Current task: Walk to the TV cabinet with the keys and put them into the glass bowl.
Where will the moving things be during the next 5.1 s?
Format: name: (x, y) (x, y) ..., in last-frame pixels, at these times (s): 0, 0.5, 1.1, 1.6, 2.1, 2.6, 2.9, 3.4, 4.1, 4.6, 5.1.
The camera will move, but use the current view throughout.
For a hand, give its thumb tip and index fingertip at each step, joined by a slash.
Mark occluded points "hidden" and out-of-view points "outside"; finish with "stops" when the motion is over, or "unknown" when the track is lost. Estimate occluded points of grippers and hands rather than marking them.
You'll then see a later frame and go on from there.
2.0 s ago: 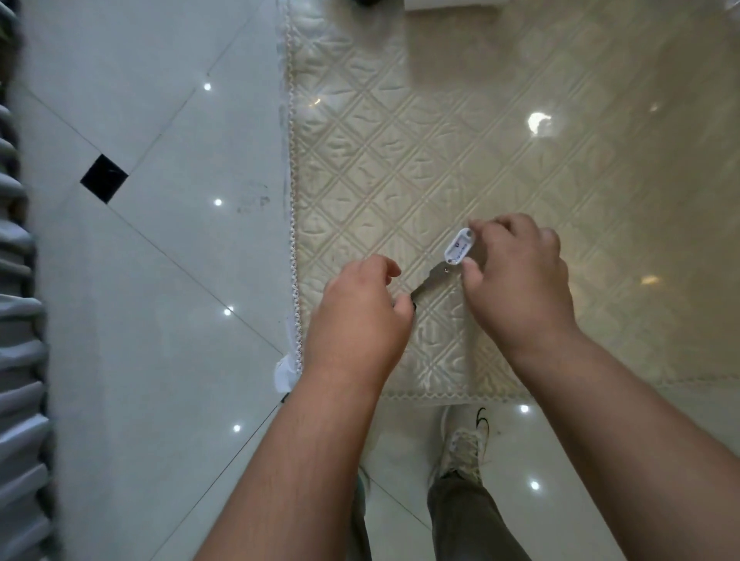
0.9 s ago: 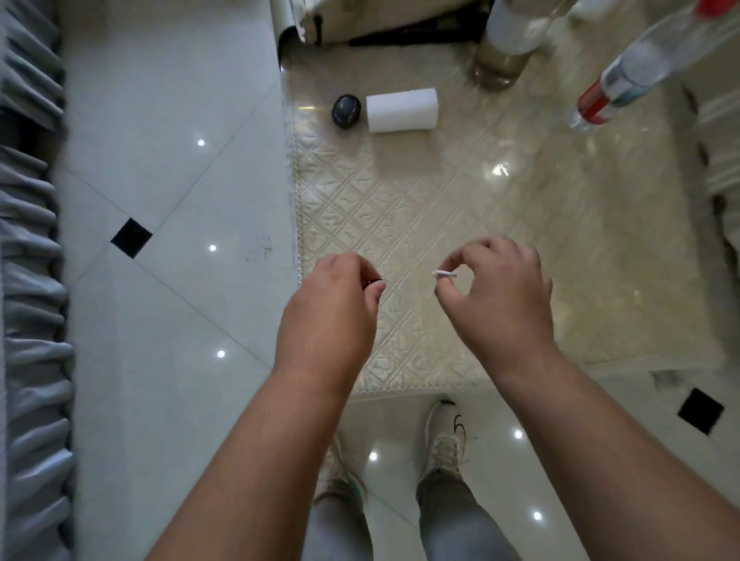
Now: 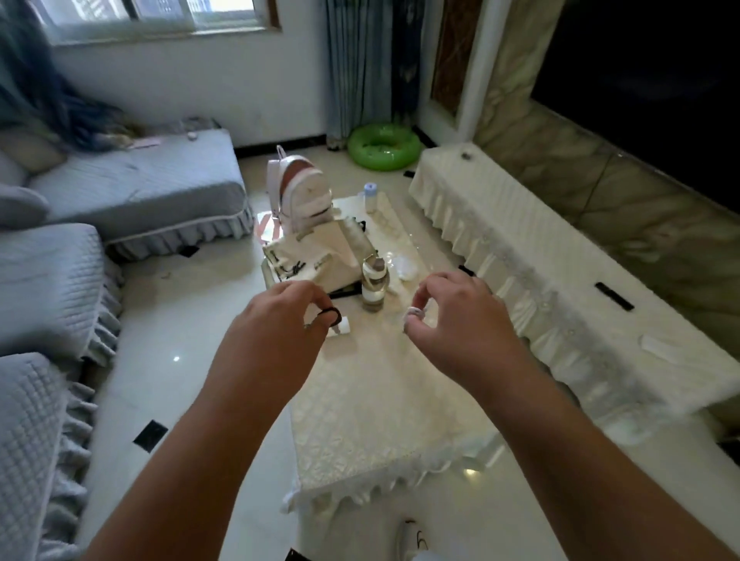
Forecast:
key with white tag: (413, 313) (465, 364) outside outside outside outside outside outside outside (677, 148) (606, 105)
key with black tag: (332, 317) (357, 343) (657, 488) outside outside outside outside outside outside (642, 140) (581, 103)
left hand: (335, 311)/(333, 307) (360, 342)/(359, 332) (673, 489)/(665, 481) outside outside outside outside outside outside (643, 141)/(643, 140) (582, 103)/(580, 102)
right hand: (411, 313)/(415, 309) (470, 359)/(480, 360) outside outside outside outside outside outside outside (674, 145)/(674, 143) (603, 102)/(604, 102)

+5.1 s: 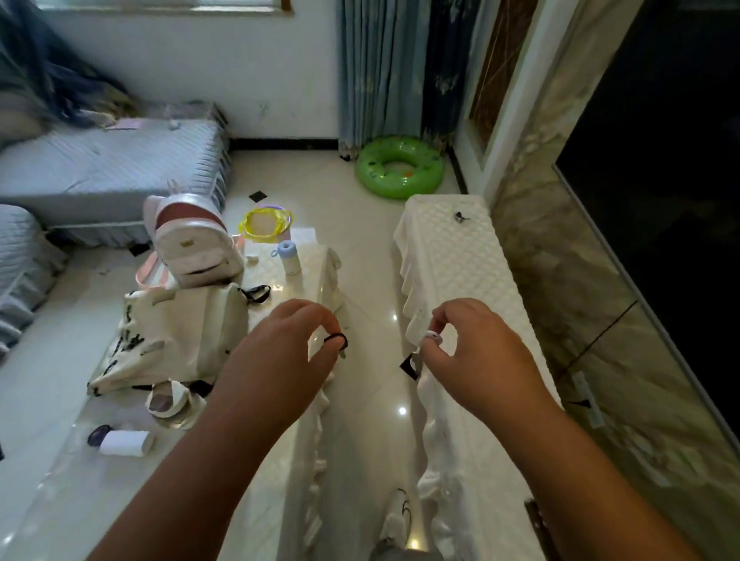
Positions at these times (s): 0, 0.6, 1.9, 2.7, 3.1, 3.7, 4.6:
key with white tag: (430, 339) (448, 214) (392, 119) (410, 75) (412, 58) (438, 58) (478, 108)
key with black tag: (339, 340) (372, 221) (345, 115) (369, 72) (378, 51) (409, 39) (476, 74)
left hand: (342, 341)/(339, 336) (375, 223)/(372, 218) (345, 118)/(345, 113) (369, 73)/(369, 71) (378, 51)/(378, 51) (410, 41)/(410, 38) (475, 74)/(476, 73)
right hand: (422, 334)/(429, 330) (446, 208)/(449, 208) (391, 116)/(392, 117) (410, 73)/(411, 74) (413, 57)/(414, 56) (438, 57)/(439, 56) (478, 107)/(478, 108)

